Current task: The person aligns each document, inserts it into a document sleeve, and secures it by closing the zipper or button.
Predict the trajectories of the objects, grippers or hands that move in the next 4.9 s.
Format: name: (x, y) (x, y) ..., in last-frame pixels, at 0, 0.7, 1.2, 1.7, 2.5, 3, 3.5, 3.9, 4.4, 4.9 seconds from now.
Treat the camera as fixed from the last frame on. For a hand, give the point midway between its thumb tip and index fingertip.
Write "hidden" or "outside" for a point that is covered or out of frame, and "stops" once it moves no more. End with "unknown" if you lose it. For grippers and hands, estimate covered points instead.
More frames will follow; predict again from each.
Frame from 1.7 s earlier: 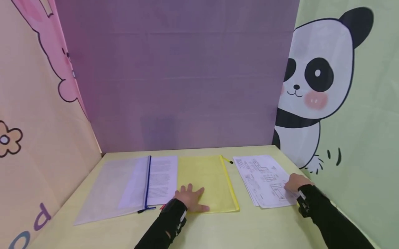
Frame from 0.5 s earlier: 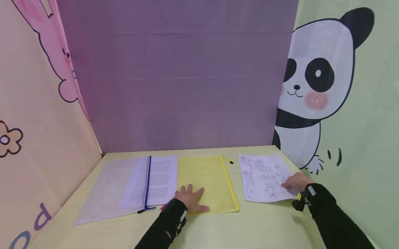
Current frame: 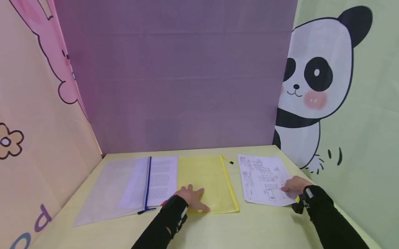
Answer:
left hand: (207, 200) (223, 192) (229, 199) (230, 199) (229, 198) (233, 200) (231, 198) (232, 199) (230, 202) (228, 200)

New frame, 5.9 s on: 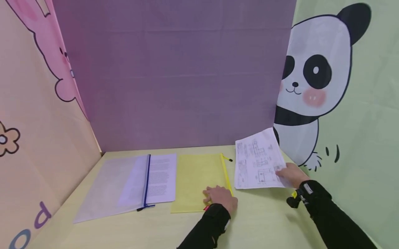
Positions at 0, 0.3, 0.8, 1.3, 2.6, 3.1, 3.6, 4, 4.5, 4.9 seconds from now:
white sheets with technical drawings: (259, 162) (257, 159) (256, 162) (254, 163) (250, 175) stops
right hand: (278, 171) (276, 170) (274, 173) (272, 172) (269, 181) stops

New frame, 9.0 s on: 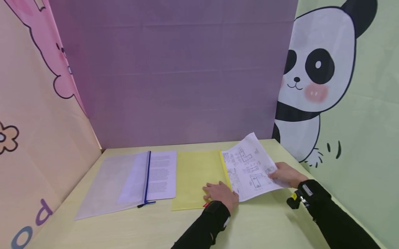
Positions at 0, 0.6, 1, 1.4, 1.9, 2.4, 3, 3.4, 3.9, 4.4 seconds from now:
right hand: (268, 174) (266, 174) (265, 176) (263, 177) (261, 176) (261, 170) (263, 170) (263, 170) (262, 171) (259, 170)

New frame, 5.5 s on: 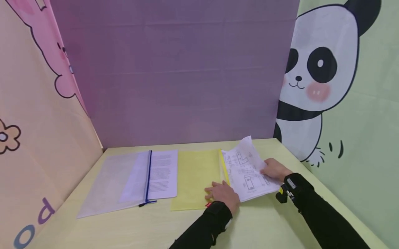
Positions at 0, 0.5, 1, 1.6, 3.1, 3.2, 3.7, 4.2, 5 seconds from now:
white sheets with technical drawings: (244, 171) (244, 170) (239, 172) (240, 175) (230, 176) (228, 176) (225, 176) (224, 176) (217, 176)
right hand: (262, 171) (262, 171) (256, 172) (260, 180) (254, 183) (252, 183) (250, 183) (250, 183) (243, 182)

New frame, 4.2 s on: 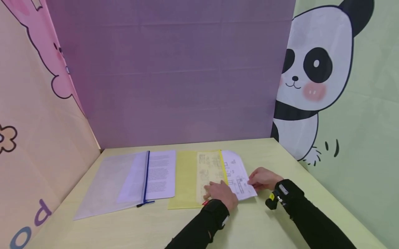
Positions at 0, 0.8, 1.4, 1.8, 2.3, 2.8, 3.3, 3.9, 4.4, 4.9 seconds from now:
white sheets with technical drawings: (222, 176) (214, 176) (214, 176) (209, 176) (210, 176) (208, 176) (205, 176) (207, 177) (201, 177) (200, 178)
right hand: (248, 183) (240, 182) (240, 182) (235, 183) (237, 183) (234, 183) (231, 184) (232, 183) (229, 184) (229, 185)

